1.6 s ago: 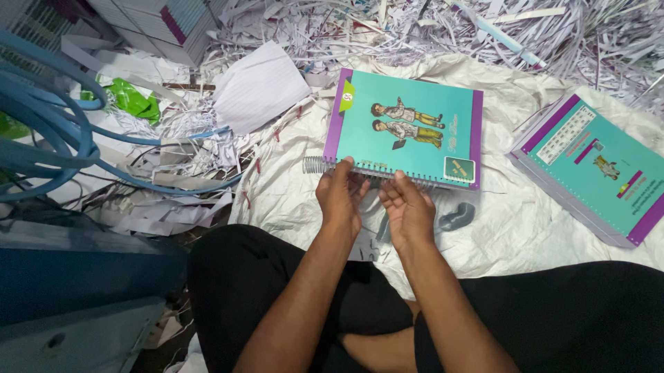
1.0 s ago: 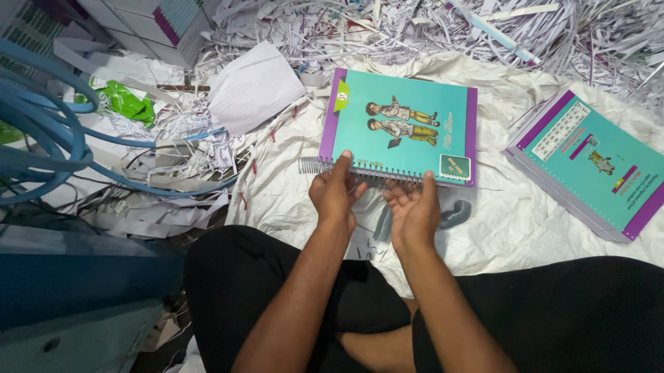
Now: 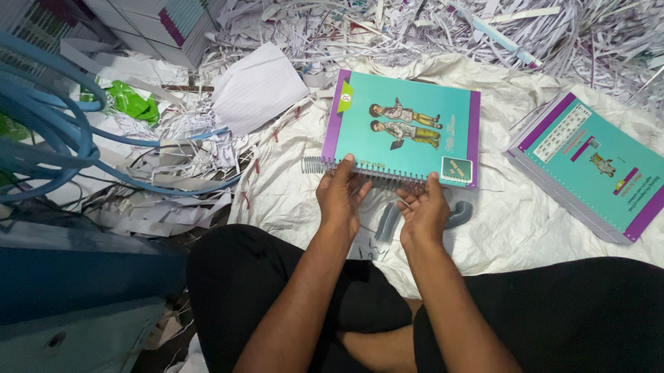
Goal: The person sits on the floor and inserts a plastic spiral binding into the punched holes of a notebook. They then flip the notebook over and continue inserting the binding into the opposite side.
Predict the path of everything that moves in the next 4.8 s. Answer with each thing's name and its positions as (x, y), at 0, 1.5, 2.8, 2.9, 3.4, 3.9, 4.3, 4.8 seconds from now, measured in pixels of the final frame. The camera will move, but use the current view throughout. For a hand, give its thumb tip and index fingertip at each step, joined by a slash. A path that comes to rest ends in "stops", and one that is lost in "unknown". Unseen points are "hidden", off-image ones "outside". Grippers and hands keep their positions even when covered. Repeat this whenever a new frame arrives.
left hand: (348, 158)/(348, 164) (343, 155)/(350, 163) (371, 158)/(369, 170) (366, 157)/(367, 171) (355, 157)/(349, 171) (338, 157)/(344, 165) (342, 153)/(339, 171) (374, 172)/(368, 168)
right hand: (435, 174)/(419, 178) (406, 175)/(405, 178) (406, 176)/(407, 173) (408, 174)/(407, 176) (434, 167)/(418, 169) (445, 163)/(422, 178) (412, 178)/(414, 176) (423, 163)/(409, 176)

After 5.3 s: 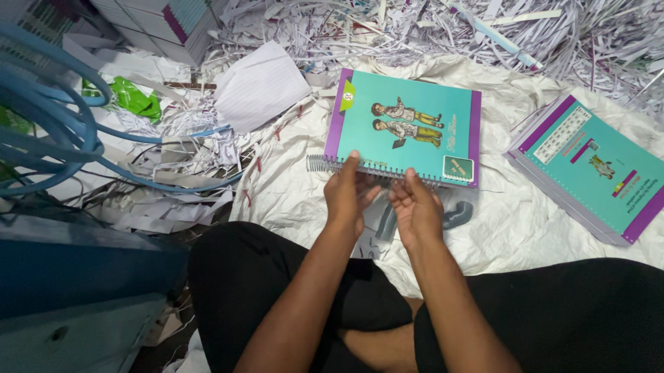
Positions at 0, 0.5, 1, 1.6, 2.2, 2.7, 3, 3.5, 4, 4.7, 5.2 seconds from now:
left hand: (354, 156)/(360, 164) (340, 152)/(344, 165) (369, 163)/(364, 160) (362, 157)/(367, 166) (370, 160)/(366, 172) (366, 163)/(362, 169) (368, 166)/(364, 172) (350, 157)/(357, 160) (354, 153)/(346, 170) (354, 156)/(345, 171) (345, 158)/(350, 163)
right hand: (411, 172)/(410, 176) (415, 176)/(416, 175) (423, 168)/(414, 178) (420, 172)/(411, 177) (450, 177)/(432, 174) (448, 176)/(426, 181) (453, 175)/(427, 177) (427, 170)/(424, 181) (407, 177)/(410, 172) (439, 173)/(425, 173) (453, 170)/(427, 183)

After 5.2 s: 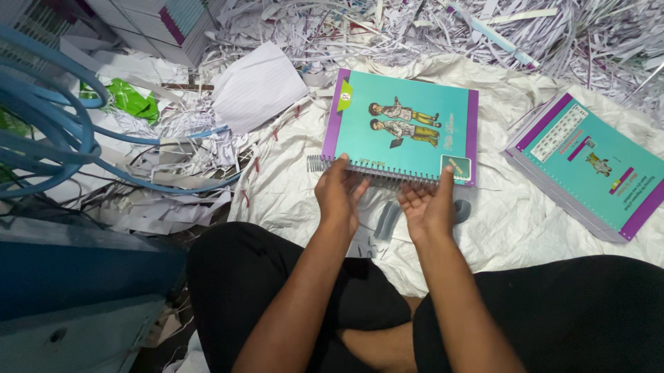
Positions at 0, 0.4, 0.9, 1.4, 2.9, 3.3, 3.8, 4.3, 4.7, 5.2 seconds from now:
left hand: (342, 157)/(347, 162) (349, 153)/(341, 169) (327, 155)/(335, 161) (356, 161)/(355, 161) (359, 156)/(361, 162) (373, 160)/(364, 173) (376, 167)/(373, 168) (370, 163)/(369, 167) (366, 171)/(361, 166) (368, 159)/(363, 169)
right hand: (450, 168)/(425, 181) (416, 179)/(420, 178) (425, 169)/(413, 176) (409, 170)/(411, 175) (405, 169)/(406, 174) (421, 174)/(416, 172) (434, 165)/(422, 180) (454, 168)/(436, 177) (457, 167)/(434, 174) (429, 181)/(433, 176)

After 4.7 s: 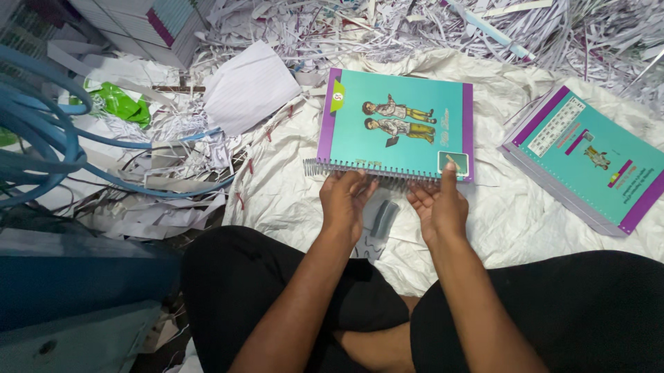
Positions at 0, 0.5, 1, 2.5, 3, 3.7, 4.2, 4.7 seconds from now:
left hand: (361, 171)/(355, 166) (362, 159)/(357, 169) (368, 171)/(362, 169) (322, 157)/(313, 167) (358, 157)/(352, 161) (353, 161)/(357, 163) (356, 154)/(350, 169) (373, 165)/(371, 166)
right hand: (452, 165)/(429, 171) (424, 179)/(428, 175) (430, 169)/(415, 170) (407, 165)/(400, 171) (410, 168)/(409, 175) (412, 171)/(410, 176) (418, 177)/(417, 174) (424, 168)/(416, 173)

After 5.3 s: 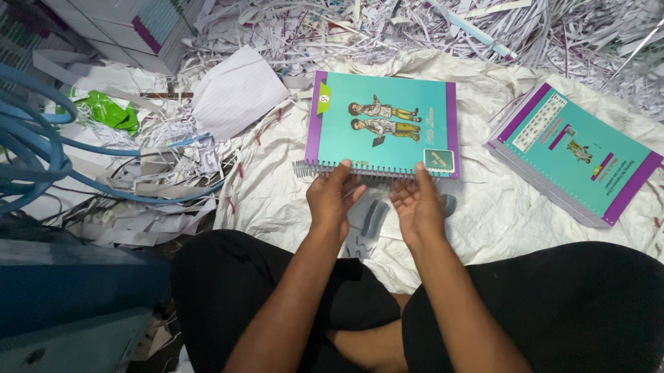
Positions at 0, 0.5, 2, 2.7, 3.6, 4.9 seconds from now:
left hand: (346, 164)/(346, 167) (340, 160)/(344, 165) (343, 158)/(334, 174) (353, 159)/(346, 170) (329, 156)/(336, 169) (359, 166)/(350, 175)
right hand: (420, 166)/(413, 172) (443, 173)/(428, 173) (405, 176)/(406, 174) (400, 177)/(401, 174) (393, 174)/(395, 177) (406, 173)/(405, 171)

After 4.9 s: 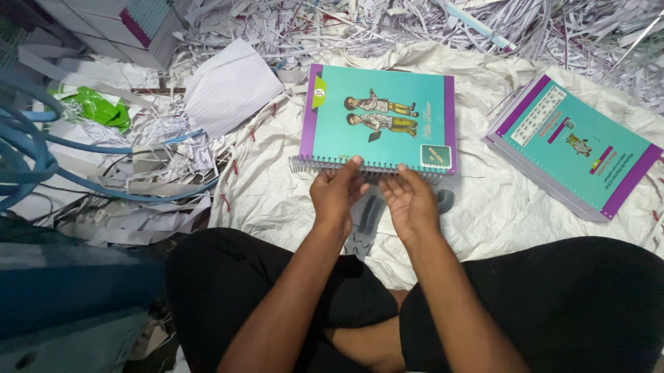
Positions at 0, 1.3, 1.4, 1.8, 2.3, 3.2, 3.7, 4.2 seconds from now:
left hand: (356, 160)/(346, 169) (330, 161)/(329, 162) (328, 156)/(323, 169) (327, 154)/(328, 164) (324, 161)/(325, 164) (366, 165)/(362, 164) (336, 157)/(340, 159) (320, 145)/(323, 164)
right hand: (403, 167)/(402, 165) (420, 156)/(406, 169) (439, 161)/(422, 162) (445, 162)/(425, 170) (447, 155)/(427, 167) (421, 161)/(411, 162) (407, 157)/(407, 170) (421, 172)/(422, 169)

